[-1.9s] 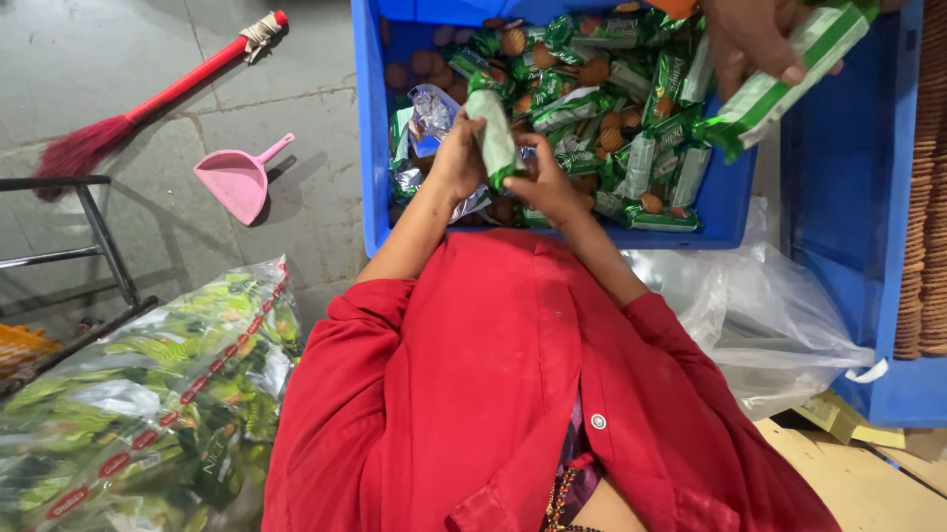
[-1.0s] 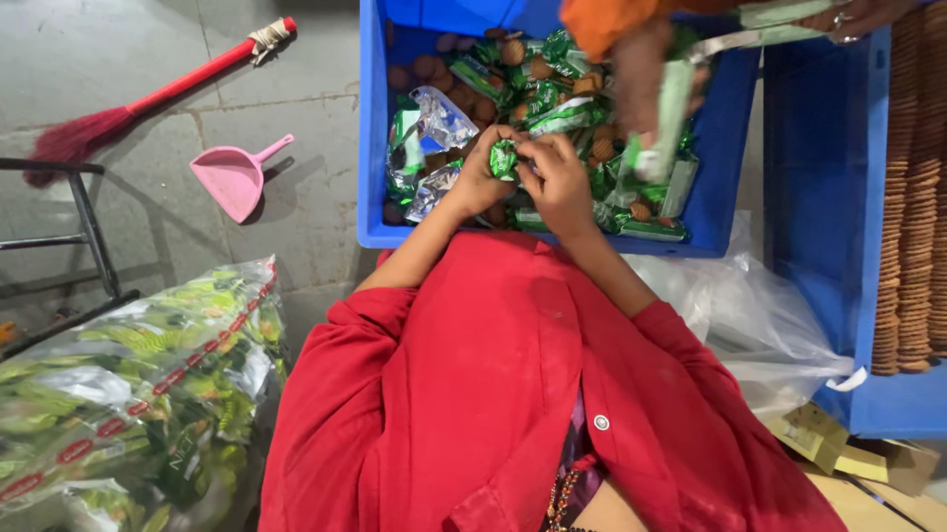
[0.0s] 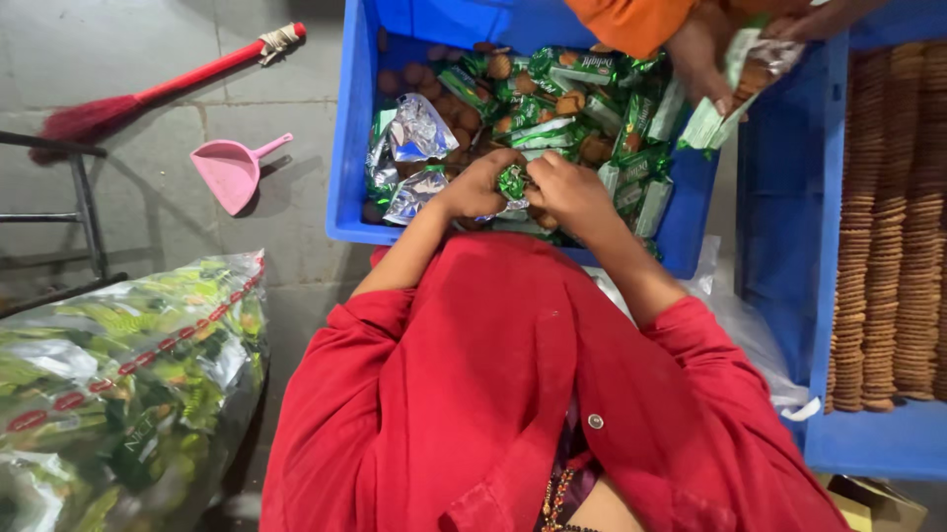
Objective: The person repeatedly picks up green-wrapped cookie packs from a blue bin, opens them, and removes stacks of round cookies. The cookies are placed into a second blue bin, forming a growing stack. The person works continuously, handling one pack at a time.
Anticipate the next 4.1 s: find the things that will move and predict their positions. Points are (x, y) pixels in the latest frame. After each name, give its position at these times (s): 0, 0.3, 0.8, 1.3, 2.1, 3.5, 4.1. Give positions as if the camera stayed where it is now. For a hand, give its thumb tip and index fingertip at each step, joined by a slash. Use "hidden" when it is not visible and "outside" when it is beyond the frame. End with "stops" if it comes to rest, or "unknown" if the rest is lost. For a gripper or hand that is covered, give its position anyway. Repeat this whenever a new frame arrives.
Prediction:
green cookie pack wrapper: (512, 182) (512, 172) (503, 162) (519, 150) (528, 179) (528, 173) (525, 168)
left hand: (502, 198)/(523, 163) (505, 190)/(524, 148) (523, 185)/(520, 141) (510, 173)/(519, 130) (523, 167)/(520, 160) (534, 185)/(526, 176) (523, 179)/(516, 177)
right hand: (530, 188)/(537, 177) (520, 186)/(527, 166) (521, 169)/(529, 158) (539, 158)/(543, 152) (543, 174)/(544, 169) (539, 164)/(543, 159) (537, 178)/(543, 162)

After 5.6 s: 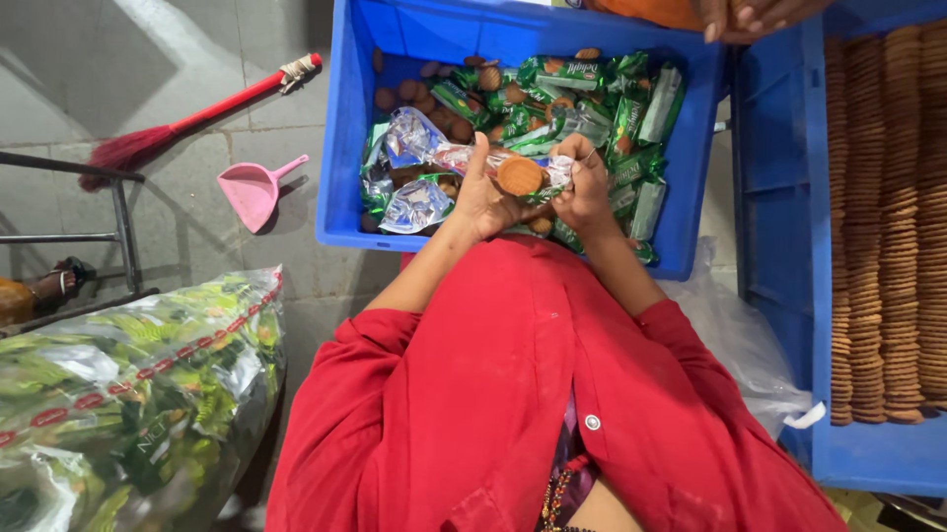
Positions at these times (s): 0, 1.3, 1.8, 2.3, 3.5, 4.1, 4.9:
green cookie pack wrapper: (511, 167) (517, 176) (522, 144) (469, 165) (452, 147) (459, 164) (459, 164)
stack of round cookies: (518, 176) (503, 174) (496, 157) (501, 163) (547, 193) (548, 196) (569, 204)
left hand: (473, 133)/(535, 151) (498, 170)/(510, 131) (482, 162)/(481, 123) (494, 167)/(492, 124) (451, 145)/(445, 122) (547, 165)/(561, 154) (573, 136)/(603, 165)
right hand: (569, 156)/(569, 163) (526, 157)/(532, 170) (539, 142)/(551, 138) (495, 208)/(518, 115) (536, 233)/(549, 150) (537, 225)/(572, 152) (559, 249)/(599, 156)

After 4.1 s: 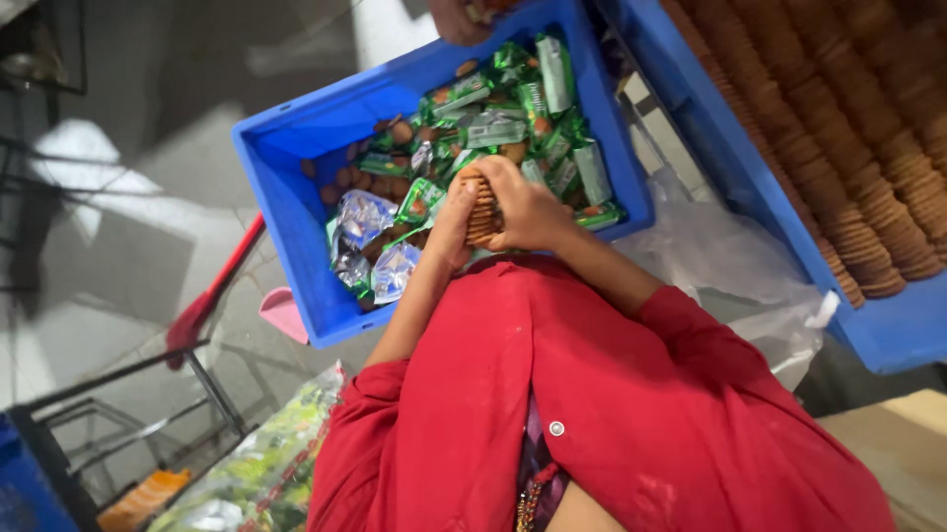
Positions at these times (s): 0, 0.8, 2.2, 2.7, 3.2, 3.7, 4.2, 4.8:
stack of round cookies: (481, 210) (499, 208) outside outside outside outside outside outside
left hand: (467, 184)/(480, 166) (472, 150)/(518, 157) (524, 233)/(518, 235) (532, 234)/(528, 238) stops
right hand: (481, 240)/(473, 166) (509, 252)/(499, 157) outside outside outside outside outside outside

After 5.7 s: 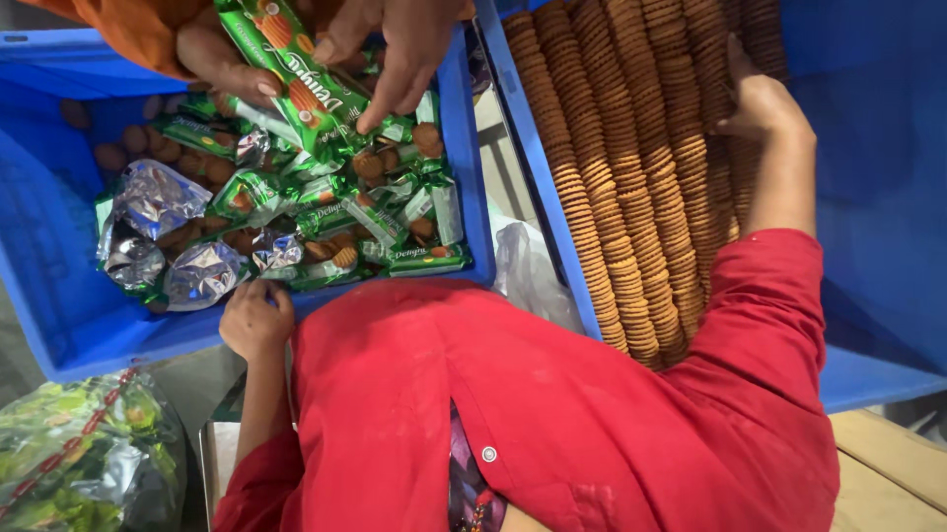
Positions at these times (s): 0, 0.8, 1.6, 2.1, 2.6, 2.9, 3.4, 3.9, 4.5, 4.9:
green cookie pack wrapper: (327, 217) (327, 217) (327, 217) (323, 243) (319, 268) (257, 251) (240, 244) (234, 256) (246, 270) (221, 280)
left hand: (273, 285)/(270, 289) (295, 297)/(284, 297) (247, 303)/(231, 280) (327, 282)/(329, 259) (296, 284)/(294, 258) (237, 287)/(226, 251) (225, 289)/(208, 257) (204, 270)/(224, 234) (210, 276)/(235, 256) (179, 277)/(221, 270)
right hand: (718, 131)/(740, 30) (685, 108)/(697, 89) (362, 289)/(360, 287) (357, 305)/(355, 300) (365, 291)/(366, 287) (292, 283)/(297, 242) (229, 277)/(229, 239) (220, 291)/(218, 247) (311, 216)/(345, 199) (353, 236)/(380, 207)

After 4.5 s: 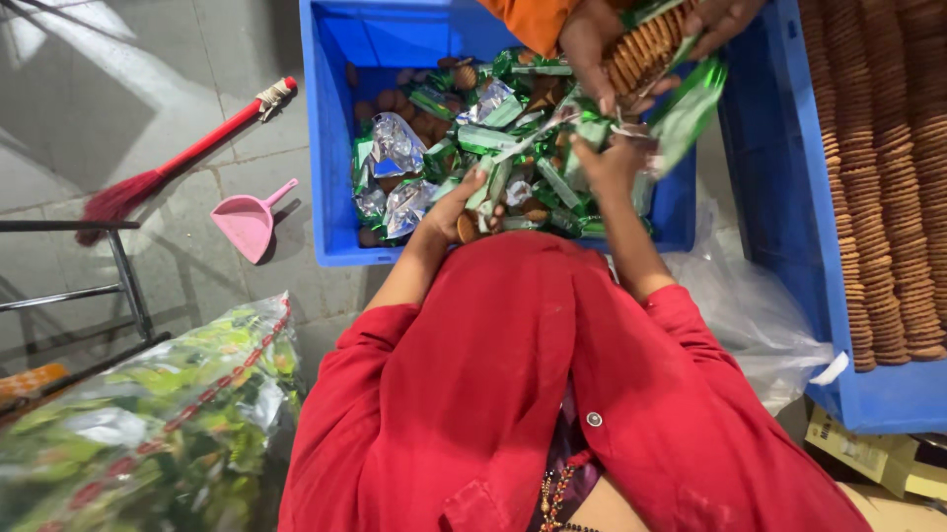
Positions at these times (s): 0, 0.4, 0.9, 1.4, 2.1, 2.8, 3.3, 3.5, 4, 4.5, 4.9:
green cookie pack wrapper: (490, 185) (476, 186) (478, 156) (492, 158) (502, 160) (513, 154) (519, 164) (530, 167) (514, 159) (516, 157) (494, 153)
stack of round cookies: hidden hidden (487, 178) (498, 179) (503, 186) (513, 178) (514, 186) (510, 174) (492, 166) (496, 161) (504, 176)
left hand: (481, 174)/(493, 165) (458, 169)/(487, 172) (462, 130)/(491, 139) (464, 134)/(489, 137) (479, 134)/(520, 148) (499, 142)/(507, 140) (508, 148)/(508, 137) (495, 143)/(527, 148) (472, 137)/(498, 137) (475, 137)/(508, 144) (478, 146)/(515, 154)
right hand: (571, 138)/(601, 129) (593, 169)/(626, 145) (486, 207)/(495, 155) (509, 175)/(513, 164) (504, 180)/(515, 156) (537, 150)/(543, 152) (527, 161)/(533, 164) (547, 143)/(544, 156) (519, 171)/(530, 129) (497, 207)/(516, 125) (491, 213)/(512, 128)

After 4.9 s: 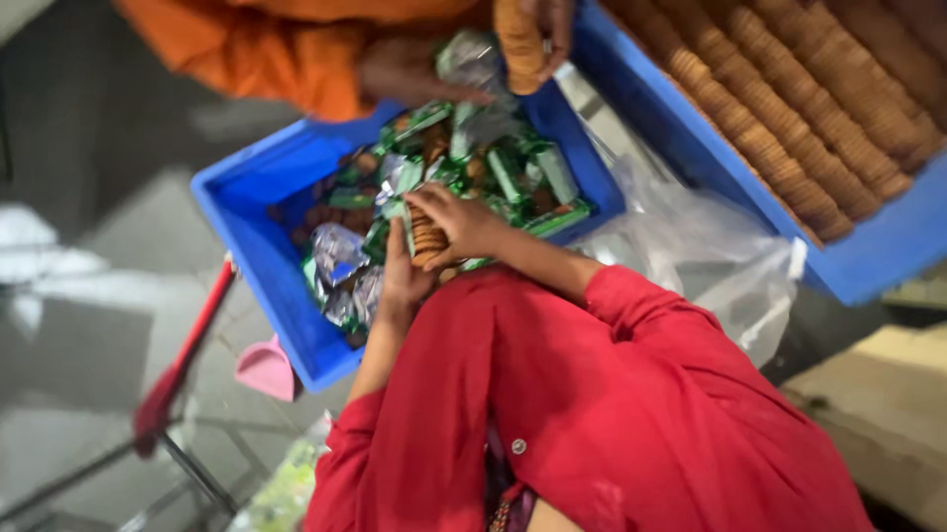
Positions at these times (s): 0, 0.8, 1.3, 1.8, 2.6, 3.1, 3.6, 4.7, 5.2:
green cookie pack wrapper: (400, 225) (411, 262) hidden hidden hidden hidden hidden hidden hidden
stack of round cookies: (428, 233) (679, 96) outside outside outside outside hidden hidden hidden
green cookie pack wrapper: hidden hidden hidden hidden hidden hidden hidden (489, 229) (453, 236)
crumpled green wrapper: hidden hidden hidden (458, 233) (458, 233) (458, 233) (458, 233) (423, 262) (391, 289)
left hand: (393, 219)/(431, 209) (422, 283)/(398, 263) (458, 280)/(444, 272) (457, 296)/(446, 289) (459, 296)/(457, 291) (456, 295)/(455, 293) (495, 278)/(462, 259) (435, 306)/(423, 296) (475, 253)/(461, 227)
right hand: (429, 272)/(406, 195) (676, 139)/(675, 49) (915, 9)/outside outside outside outside outside (482, 238)/(481, 217) (477, 242)/(478, 236)

